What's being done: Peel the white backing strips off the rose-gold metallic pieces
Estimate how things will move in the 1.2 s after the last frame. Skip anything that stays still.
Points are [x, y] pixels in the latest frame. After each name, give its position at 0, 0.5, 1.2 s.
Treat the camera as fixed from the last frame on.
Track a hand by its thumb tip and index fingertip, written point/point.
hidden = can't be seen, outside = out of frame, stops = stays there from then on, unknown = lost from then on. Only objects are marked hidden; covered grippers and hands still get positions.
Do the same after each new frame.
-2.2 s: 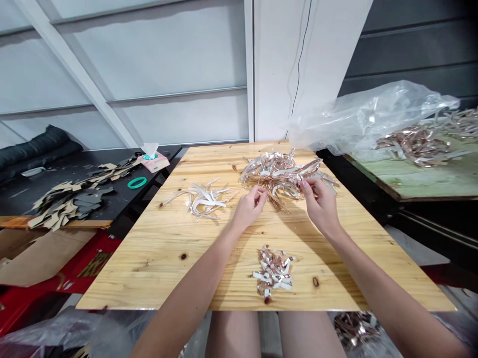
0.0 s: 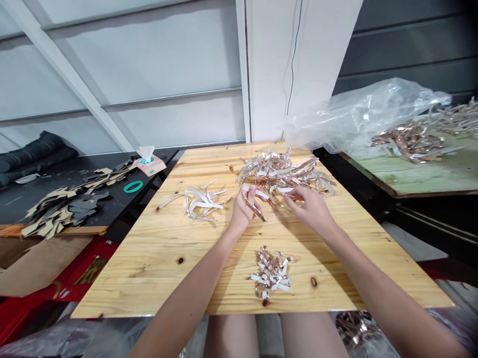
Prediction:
rose-gold strip with white backing: [253, 204] [266, 212] [270, 201]
left hand: [255, 185]/[259, 190] [266, 196]/[269, 196] [264, 192]/[269, 201]
right hand: [285, 198]/[290, 199] [277, 202]/[275, 209] [282, 199]/[281, 205]

